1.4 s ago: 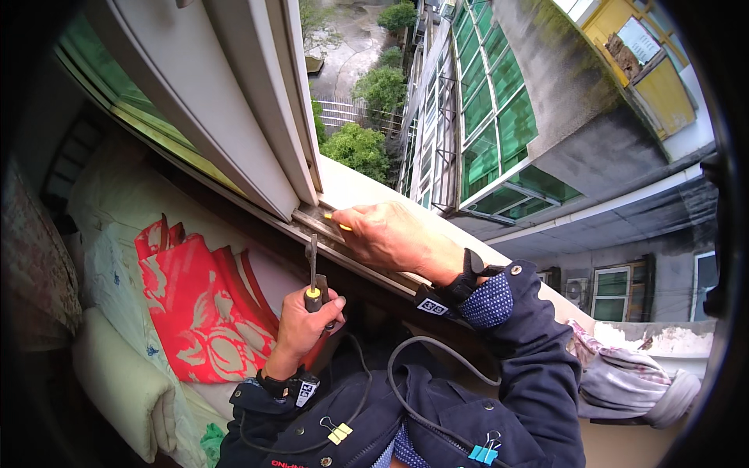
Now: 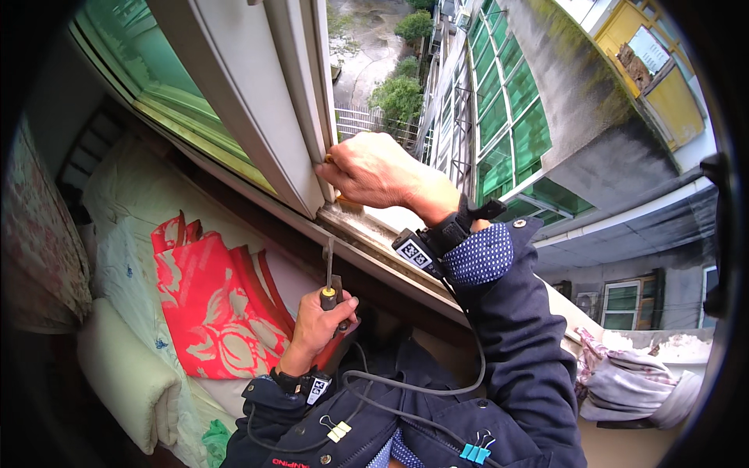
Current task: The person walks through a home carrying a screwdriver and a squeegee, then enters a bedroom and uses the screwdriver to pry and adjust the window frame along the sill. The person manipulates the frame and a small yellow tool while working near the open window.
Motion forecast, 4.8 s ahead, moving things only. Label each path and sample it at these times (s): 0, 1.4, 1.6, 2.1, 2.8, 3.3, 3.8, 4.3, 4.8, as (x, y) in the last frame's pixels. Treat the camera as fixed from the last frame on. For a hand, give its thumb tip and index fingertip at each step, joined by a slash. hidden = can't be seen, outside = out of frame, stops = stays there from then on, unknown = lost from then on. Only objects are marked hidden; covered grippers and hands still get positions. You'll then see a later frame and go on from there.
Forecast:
black-and-yellow screwdriver bunched with thin tools: (329, 285) (333, 290) (342, 291) (380, 293) (386, 295) (406, 311) (424, 317) stops
small yellow brush: (344, 201) (512, 313) (507, 310) (461, 293) (494, 305) (559, 338) (559, 335) (562, 344) (565, 341)
left hand: (354, 301)/(351, 301) (357, 305)/(355, 306) (366, 308)/(364, 309) (394, 315)/(389, 318) (397, 318)/(392, 321) (417, 332)/(409, 337) (432, 338)/(424, 343) stops
right hand: (321, 171)/(347, 174) (509, 304)/(517, 309) (508, 306)/(509, 307) (475, 291)/(471, 294) (504, 301)/(503, 303) (566, 323)/(566, 332) (575, 324)/(571, 332) (573, 329)/(571, 338) (581, 327)/(575, 337)

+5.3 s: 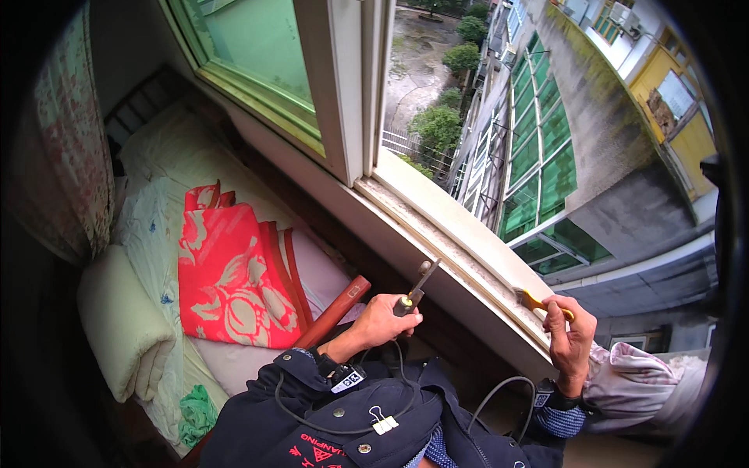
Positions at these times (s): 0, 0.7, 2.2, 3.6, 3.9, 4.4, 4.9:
black-and-yellow screwdriver bunched with thin tools: (413, 295) (365, 272) (440, 284) (447, 299) (451, 303) (458, 311) (469, 320)
small yellow brush: (537, 304) (378, 176) (552, 324) (584, 377) (561, 365) (573, 350) (576, 356)
left hand: (420, 317)/(414, 320) (381, 293)/(376, 296) (450, 310)/(445, 309) (453, 326)/(449, 325) (456, 330)/(451, 329) (462, 337)/(457, 336) (472, 345)/(466, 345)
right hand: (551, 305)/(548, 304) (384, 179)/(383, 175) (560, 333)/(558, 330) (588, 382)/(587, 378) (569, 371)/(568, 366) (578, 359)/(577, 353) (592, 378)/(594, 368)

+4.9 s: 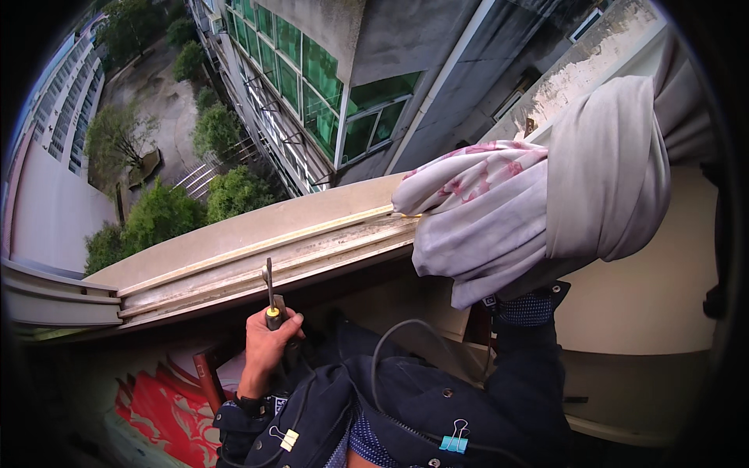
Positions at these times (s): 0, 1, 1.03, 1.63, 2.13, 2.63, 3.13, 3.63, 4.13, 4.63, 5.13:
black-and-yellow screwdriver bunched with thin tools: (273, 304) (287, 299) (287, 299) (283, 295) (322, 314) (427, 307) (407, 286) (396, 293) (405, 290) (412, 288) hidden
small yellow brush: (407, 215) (399, 221) (384, 222) (407, 214) (395, 262) (437, 306) (499, 297) (479, 321) (343, 362) (300, 402) (274, 428)
left hand: (300, 316)/(297, 320) (308, 318)/(305, 321) (309, 318)/(306, 321) (297, 316)/(295, 320) (327, 335)/(320, 333) (414, 328)/(405, 319) (392, 304)/(386, 299) (378, 311)/(380, 304) (386, 321)/(383, 316) (386, 332)/(381, 326) (393, 325)/(386, 319)
right hand: (452, 212)/(445, 200) (526, 180)/(481, 153) (523, 185)/(476, 156) (499, 193)/(470, 191) (422, 265)/(414, 265) (447, 289)/(446, 291) (514, 271)/(505, 285) (453, 339)/(456, 338) (340, 389)/(342, 378) (300, 437)/(330, 400) (293, 449)/(288, 441)

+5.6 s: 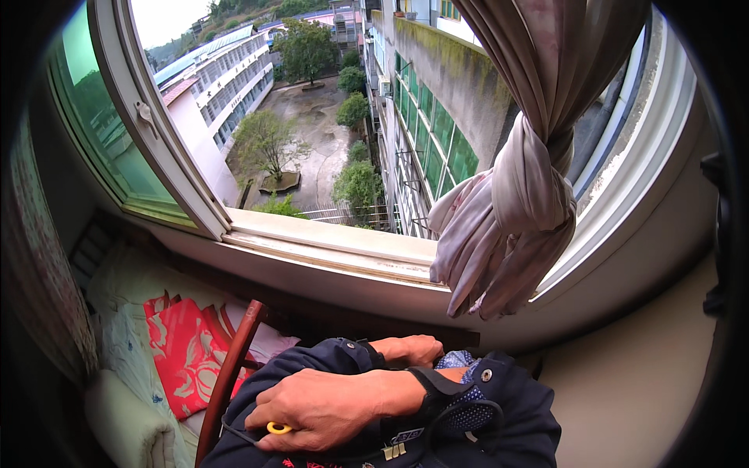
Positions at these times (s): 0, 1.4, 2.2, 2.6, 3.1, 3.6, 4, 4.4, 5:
black-and-yellow screwdriver bunched with thin tools: hidden (453, 334) (414, 317) (391, 309) (375, 270) (404, 308) (359, 311) (342, 345) (332, 363)
small yellow brush: (279, 427) (482, 347) (455, 362) (408, 398) (409, 397) (389, 349) (394, 361) (403, 360) (365, 339)
left hand: (434, 370)/(431, 361) (432, 348)/(432, 345) (402, 335)/(397, 336) (373, 321)/(369, 317) (365, 291)/(361, 288) (380, 320)/(382, 317) (334, 322)/(335, 320) (325, 359)/(322, 358) (312, 379)/(313, 374)
right hand: (270, 442)/(268, 427) (454, 350)/(455, 352) (425, 372)/(422, 366) (381, 408)/(362, 387) (372, 408)/(361, 397) (358, 371)/(348, 353) (370, 382)/(365, 374) (380, 378)/(379, 370) (334, 362)/(330, 353)

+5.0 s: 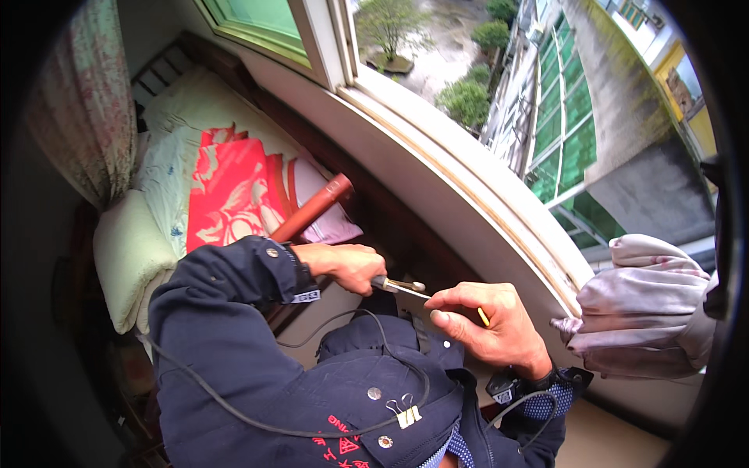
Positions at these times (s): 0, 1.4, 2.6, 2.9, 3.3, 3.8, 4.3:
black-and-yellow screwdriver bunched with thin tools: (393, 285) (460, 301) (434, 291) (439, 291) (404, 285) (389, 269) (423, 254)
small yellow brush: (482, 317) hidden outside outside outside (333, 439) outside
left hand: (363, 294)/(366, 287) (439, 305)/(438, 298) (414, 300)/(408, 293) (418, 301)/(413, 294) (386, 294)/(381, 287) (372, 284)/(369, 280) (414, 297)/(411, 289)
right hand: (433, 323)/(431, 307) outside (295, 454)/(282, 438) outside (270, 455)/(229, 462) (297, 415)/(259, 416) outside/(278, 467)

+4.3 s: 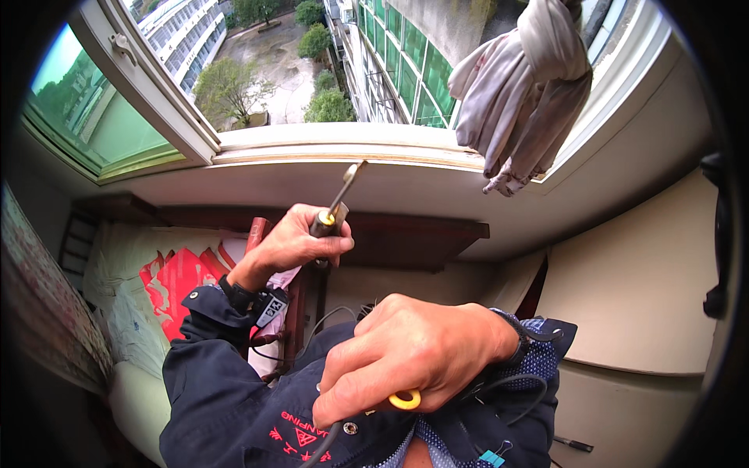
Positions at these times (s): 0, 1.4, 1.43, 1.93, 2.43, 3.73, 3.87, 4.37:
black-and-yellow screwdriver bunched with thin tools: (332, 212) (386, 143) (387, 140) (404, 143) (401, 152) (401, 145) stops
small yellow brush: (405, 399) (477, 229) (473, 224) (419, 174) (411, 172) (444, 159) stops
left hand: (351, 245)/(346, 243) (377, 154)/(366, 149) (378, 153)/(368, 147) (403, 164)/(379, 148) (399, 169)/(382, 154) (394, 155)/(383, 133) (399, 150)/(389, 125) (426, 214)/(430, 209)
right hand: (366, 409)/(320, 415) (446, 222)/(442, 222) (443, 216)/(443, 218) (407, 170)/(422, 165) (406, 167)/(415, 162) (404, 176)/(413, 154) (356, 214)/(359, 193) (268, 386)/(284, 370)

